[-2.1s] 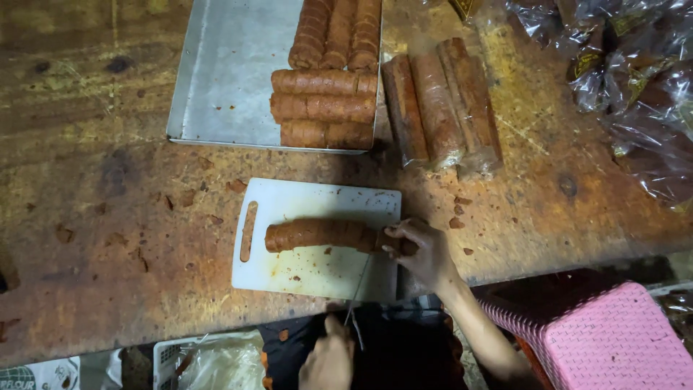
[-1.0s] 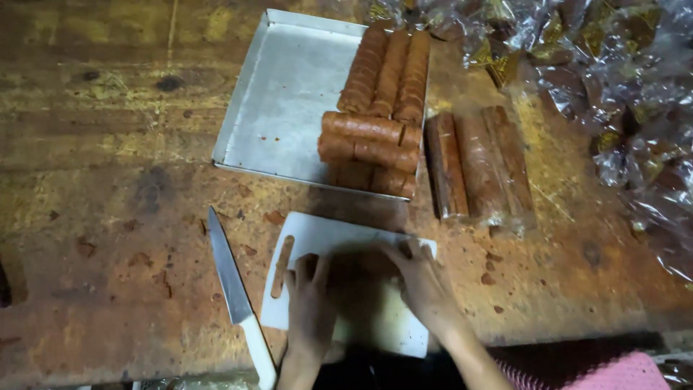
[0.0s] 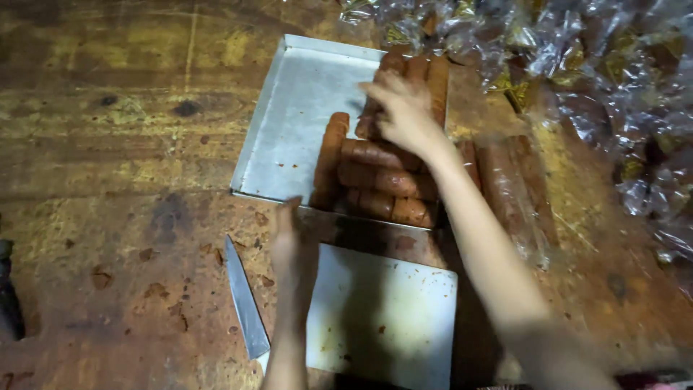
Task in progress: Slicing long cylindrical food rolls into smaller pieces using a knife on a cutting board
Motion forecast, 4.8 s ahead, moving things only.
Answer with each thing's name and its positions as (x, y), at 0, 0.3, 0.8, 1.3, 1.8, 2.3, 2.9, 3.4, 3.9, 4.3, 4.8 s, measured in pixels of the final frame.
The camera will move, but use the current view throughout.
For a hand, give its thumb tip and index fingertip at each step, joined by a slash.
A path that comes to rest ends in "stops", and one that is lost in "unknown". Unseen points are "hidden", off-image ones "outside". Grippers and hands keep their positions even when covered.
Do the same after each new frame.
white-handled kitchen knife: (252, 325) (252, 325) (252, 325) (252, 325) (252, 325) (252, 325) (252, 325) (254, 339) (239, 338) (338, 306) (342, 293)
long brown food roll: (501, 193) (499, 177) (485, 190) (385, 327) (412, 300) (378, 316) (389, 326) (384, 320) stops
clear plastic wrapper: (501, 193) (500, 177) (489, 196) (391, 341) outside outside outside stops
left hand: (325, 222)/(299, 206) (337, 288)/(339, 285) (396, 339)/(399, 340) (378, 344)/(384, 325) outside/(319, 383) unknown
right hand: (386, 129)/(367, 95) (515, 196)/(516, 188) (486, 230)/(520, 192) (408, 366)/(414, 317) (426, 306)/(411, 287) (368, 349)/(354, 302) (367, 365)/(358, 327) (361, 355)/(356, 324) (359, 352)/(359, 324) (376, 345)/(360, 318) (376, 340)/(361, 307)

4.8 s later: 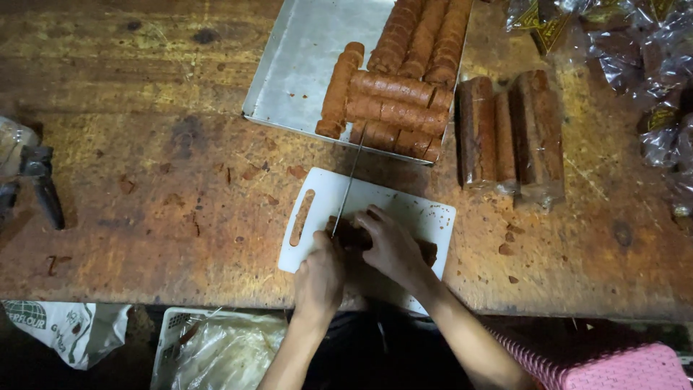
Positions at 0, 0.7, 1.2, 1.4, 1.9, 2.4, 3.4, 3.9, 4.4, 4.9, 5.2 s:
white-handled kitchen knife: (340, 212) (317, 299) (357, 217) (360, 212) (347, 265) (336, 293) (377, 277) (356, 301) (413, 224) (409, 259) (381, 307)
left hand: (338, 249)/(328, 251) (301, 348)/(286, 351) (343, 261)/(334, 263) (348, 250)/(340, 253) (322, 315)/(309, 294) (319, 331)/(308, 337) (335, 313)/(336, 321) (331, 334)/(318, 333) (382, 257)/(362, 244) (360, 296)/(354, 302) (340, 335)/(337, 343)
right hand: (365, 247)/(353, 216) (351, 245)/(358, 218) (390, 247)/(368, 229) (387, 250)/(370, 229) (367, 250)/(371, 229) (379, 258)/(371, 228) (376, 254)/(389, 232) (392, 264)/(388, 232) (426, 253)/(398, 234) (394, 258)/(403, 239) (394, 256)/(400, 227)

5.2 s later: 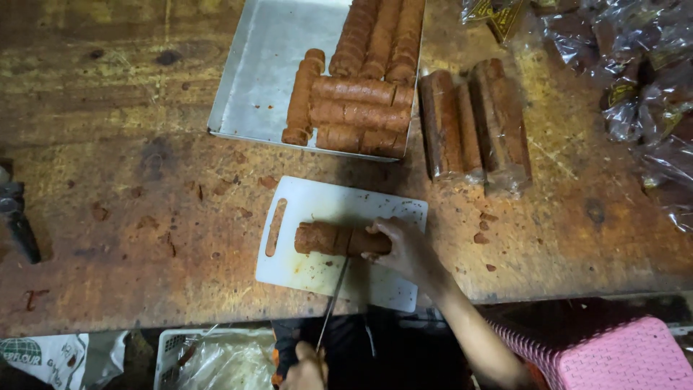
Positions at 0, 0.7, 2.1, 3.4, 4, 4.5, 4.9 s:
white-handled kitchen knife: (330, 309) (359, 229) (339, 306) (368, 249) (345, 304) (370, 244) (383, 232)
left hand: (320, 341)/(319, 349) (354, 269)/(344, 265) (332, 345)/(320, 354) (363, 294)/(348, 278) (346, 335)/(330, 348) (363, 292)/(354, 273) (374, 273)/(376, 275)
right hand: (366, 255)/(369, 227) (411, 263)/(384, 241) (377, 262)/(384, 241) (392, 258)/(396, 241) (391, 261)/(397, 245) (421, 269)/(405, 243) (431, 267)/(411, 246)

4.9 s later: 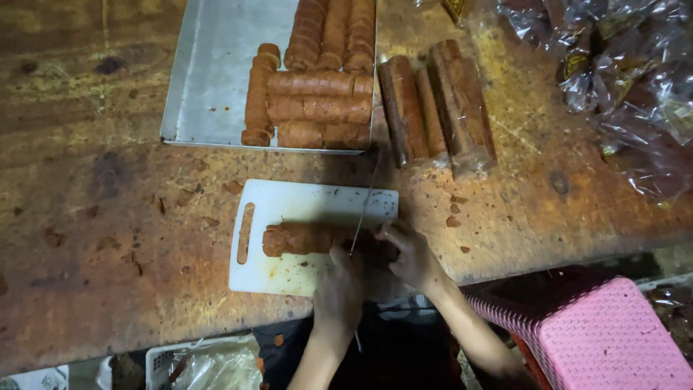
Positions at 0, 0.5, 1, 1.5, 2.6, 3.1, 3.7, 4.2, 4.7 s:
white-handled kitchen knife: (358, 227) (337, 307) (354, 255) (369, 243) (255, 248) (209, 250) stops
long brown food roll: (329, 239) (328, 245) (329, 243) (329, 245) (329, 244) (313, 241) (203, 91) (229, 101) (229, 101)
long brown food roll: (461, 102) (461, 102) (461, 102) (461, 102) (461, 102) (461, 102) (461, 102) (461, 102) (435, 88)
clear plastic wrapper: (461, 102) (461, 102) (461, 102) (461, 102) (461, 102) (461, 102) (461, 102) (461, 102) (433, 87)
left hand: (344, 274)/(347, 275) (330, 344)/(317, 359) (340, 295)/(328, 279) (354, 279)/(350, 265) (274, 301)/(254, 303) (272, 263)/(264, 213) (199, 128)/(183, 113) (209, 148)/(188, 134) (267, 206)/(279, 207)
right hand: (401, 260)/(378, 242) (369, 256)/(375, 241) (375, 262)/(377, 246) (408, 268)/(389, 249) (379, 261)/(373, 239) (342, 267)/(338, 223) (203, 53)/(183, 58) (272, 56)/(244, 16) (419, 118)/(442, 88)

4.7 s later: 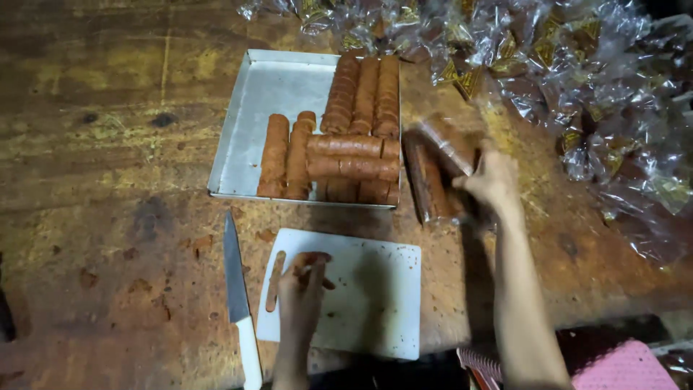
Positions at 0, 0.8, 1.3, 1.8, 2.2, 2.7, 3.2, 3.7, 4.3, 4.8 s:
white-handled kitchen knife: (238, 303) (238, 303) (238, 303) (238, 303) (238, 297) (300, 281) (308, 269) (297, 353) (304, 289) (317, 279)
long brown food roll: (459, 157) (375, 277) (349, 289) stops
clear plastic wrapper: (459, 157) (323, 320) outside outside stops
left hand: (317, 259)/(327, 260) (287, 332)/(299, 310) unknown
right hand: (452, 186)/(473, 161) (374, 284)/(359, 247) (344, 316)/(326, 278) (356, 321)/(327, 283) (321, 316)/(312, 289) (328, 314)/(313, 282) (320, 309)/(314, 283) (314, 299)/(314, 278) (332, 310)/(325, 282) (333, 309)/(331, 283)

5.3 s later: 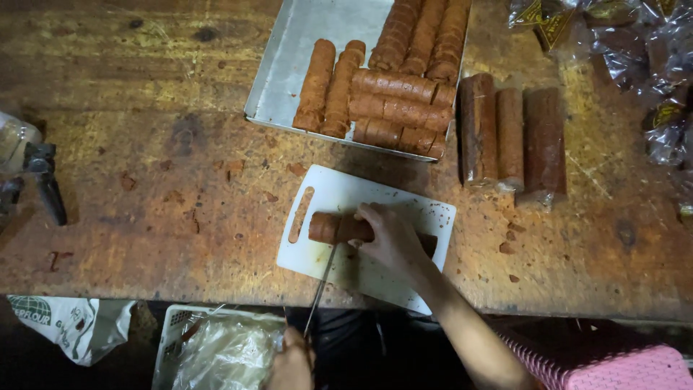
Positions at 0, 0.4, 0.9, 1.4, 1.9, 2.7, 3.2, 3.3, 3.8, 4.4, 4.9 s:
white-handled kitchen knife: (318, 295) (334, 251) (358, 214) (341, 272) (342, 267) (365, 247) (340, 300) (342, 296) (387, 224) (372, 266) (356, 298)
left hand: (307, 347)/(299, 348) (326, 291)/(321, 284) (353, 249)/(344, 252) (321, 326)/(322, 328) (329, 312)/(322, 316) (359, 288)/(353, 283) (322, 347)/(315, 344) (331, 339)/(318, 346) (388, 253)/(372, 250) (357, 316)/(331, 291) (347, 338)/(335, 338)
right hand: (351, 246)/(359, 223) (366, 255)/(362, 219) (384, 242)/(374, 225) (366, 251)/(374, 226) (386, 262)/(377, 226) (386, 255)/(394, 227) (379, 264)/(393, 227) (383, 272)/(388, 220) (428, 245)/(401, 227) (393, 258)/(408, 234) (401, 272)/(407, 235)

